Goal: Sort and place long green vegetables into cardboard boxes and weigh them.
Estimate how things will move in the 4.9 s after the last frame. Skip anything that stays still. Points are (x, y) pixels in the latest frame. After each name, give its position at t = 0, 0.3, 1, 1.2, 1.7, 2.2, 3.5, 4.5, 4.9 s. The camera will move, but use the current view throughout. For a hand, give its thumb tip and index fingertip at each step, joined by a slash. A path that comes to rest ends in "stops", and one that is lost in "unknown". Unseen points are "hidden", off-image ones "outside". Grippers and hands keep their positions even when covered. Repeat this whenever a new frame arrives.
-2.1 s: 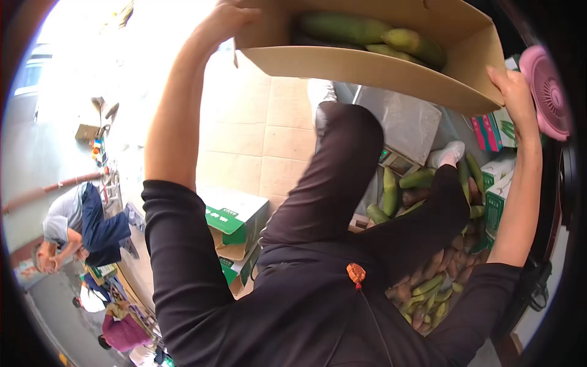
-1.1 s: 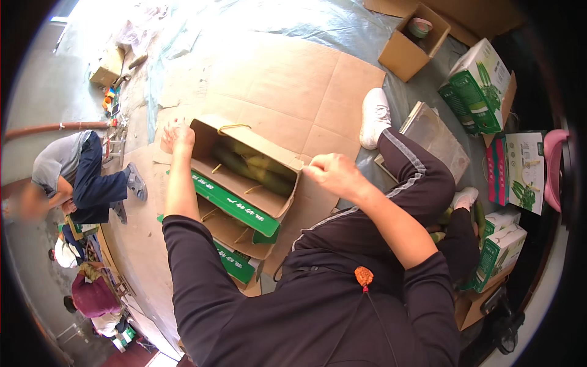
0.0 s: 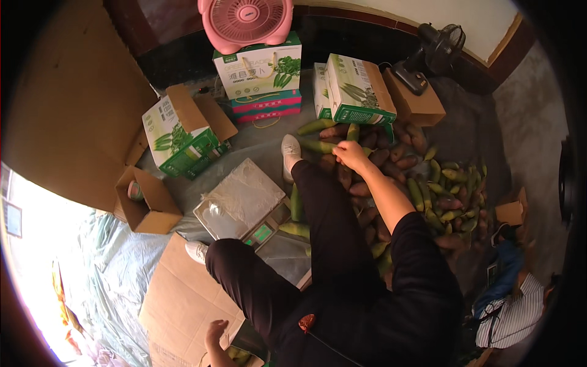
green and white cardboard gift box: (360, 89) (360, 89) (358, 91) (363, 90) (345, 98) (356, 111) (226, 184) (229, 191) (229, 191)
left hand: (227, 322)/(225, 324) (183, 263)/(178, 255) (215, 249)/(208, 242) (215, 247)/(210, 238) (218, 245)/(212, 235) (217, 242)/(211, 231) (216, 235)/(205, 210) (219, 235)/(221, 230) (220, 236)/(221, 232)
right hand: (334, 151)/(335, 155) (361, 161)/(361, 165) (387, 114)/(401, 117) (393, 109)/(402, 114) (367, 110)/(362, 113) (372, 119)/(371, 118) (286, 155)/(281, 143) (337, 197)/(337, 192) (334, 195)/(335, 191)

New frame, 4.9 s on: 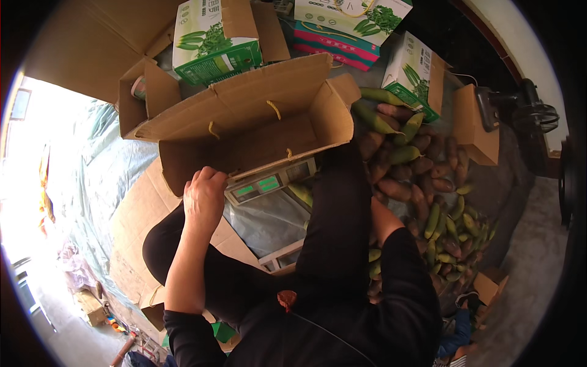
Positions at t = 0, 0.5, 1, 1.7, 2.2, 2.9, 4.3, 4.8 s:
long green radish: hidden (411, 174) (248, 129) (290, 136) stops
long green radish: (381, 219) (381, 219) (381, 219) (381, 219) (351, 177) (409, 142) hidden hidden
left hand: (221, 184)/(224, 179) (222, 180)/(225, 176) (222, 184)/(222, 180) (214, 182)/(216, 177) (213, 185)/(216, 181) (224, 183)/(225, 179) (216, 182)/(218, 173) (208, 185)/(209, 178)
right hand: (364, 181)/(365, 176) (414, 189)/(422, 172) (288, 142)/(267, 113) (385, 141)/(389, 132) (338, 181)/(355, 182) (396, 160)/(412, 139) (395, 142)/(393, 133) (364, 222)/(368, 216)

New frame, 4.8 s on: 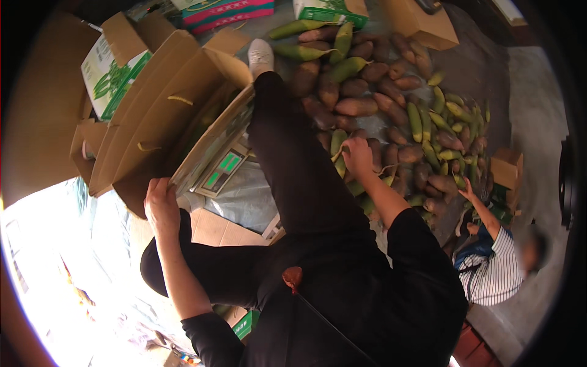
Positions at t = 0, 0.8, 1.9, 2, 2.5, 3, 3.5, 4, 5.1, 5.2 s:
long green radish: (338, 151) hidden (190, 110) (177, 127) (186, 134) stops
long green radish: hidden hidden hidden hidden (346, 149) (351, 140) (358, 116) (365, 85) (219, 93) (219, 93)
left hand: (170, 188)/(169, 182) (184, 187)/(187, 180) (184, 181)/(182, 176) (184, 179)/(184, 174) (176, 180)/(176, 172) (176, 180)/(175, 172) (180, 180)/(171, 167) (181, 178)/(173, 167) (172, 179)/(167, 167) (171, 179)/(166, 168)
right hand: (347, 154)/(348, 146) (342, 166)/(337, 158) (215, 114)/(197, 91) (192, 123)/(169, 103) (353, 128)/(345, 116) (342, 166)/(334, 160) (337, 163)/(329, 154) (381, 109)/(378, 78) (354, 79)/(352, 63) (365, 88)/(365, 74)

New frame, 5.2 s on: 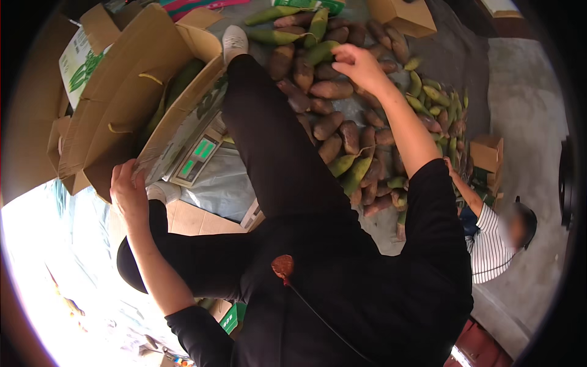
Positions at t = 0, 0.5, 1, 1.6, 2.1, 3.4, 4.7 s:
green and white cardboard gift box: (147, 101) (146, 101) (146, 110) (143, 108) (139, 114) (144, 113) (146, 102)
long green radish: (357, 174) (357, 174) (357, 170) (356, 120) outside (150, 128) (150, 128)
right hand: (331, 66)/(330, 52) (366, 166)/(371, 163) (348, 172)/(353, 175) (359, 121)/(368, 106) outside (325, 123)/(324, 122) (321, 93)/(322, 94)

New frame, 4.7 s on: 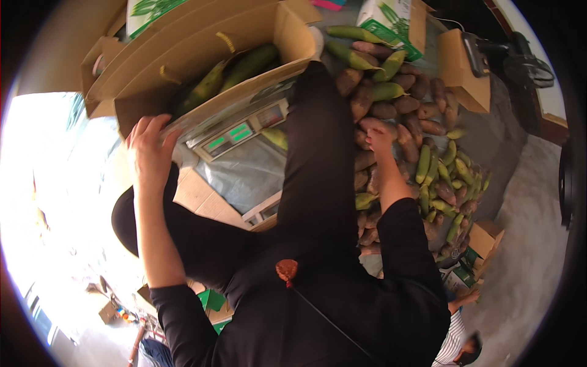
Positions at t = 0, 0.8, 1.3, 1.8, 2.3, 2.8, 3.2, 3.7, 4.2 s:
green and white cardboard gift box: (209, 66) (206, 70) (199, 72) (191, 75) (194, 76) (195, 79) (199, 77) (203, 70) (201, 77)
long green radish: (386, 92) (383, 94) (391, 86) (248, 25) (241, 81) stops
right hand: (368, 127)/(368, 128) (383, 89)/(385, 99) (398, 99)/(395, 92) (303, 27)/outside (336, 31)/(333, 22) (374, 102)/(373, 96) (360, 135)/(357, 134) (352, 138)/(352, 138) (359, 126)/(355, 124)

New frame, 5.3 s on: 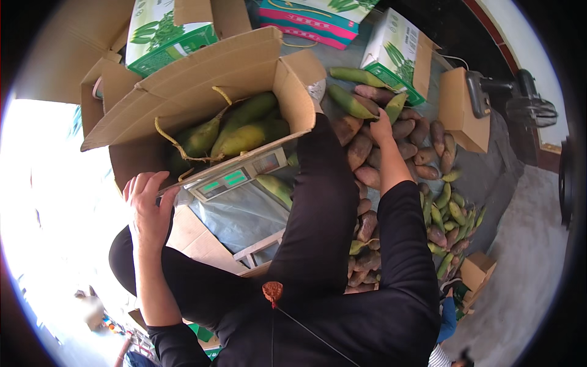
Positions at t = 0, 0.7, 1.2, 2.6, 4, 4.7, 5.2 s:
green and white cardboard gift box: (211, 117) (198, 125) (188, 130) (199, 126) (84, 210) (136, 273) (132, 276)
long green radish: (352, 102) (384, 116) (259, 95) (130, 269) stops
left hand: (173, 188)/(166, 173) (176, 189)/(165, 175) (171, 186)/(161, 173) (119, 160)/(109, 159) (73, 247)/(77, 244) (127, 294)/(125, 296) (165, 291)/(161, 277)
right hand: (374, 122)/(382, 109) (412, 102)/(418, 89) (351, 41)/outside (306, 89)/(328, 98) (90, 152)/(110, 144) (157, 266)/(165, 256) (124, 203)/(129, 200)

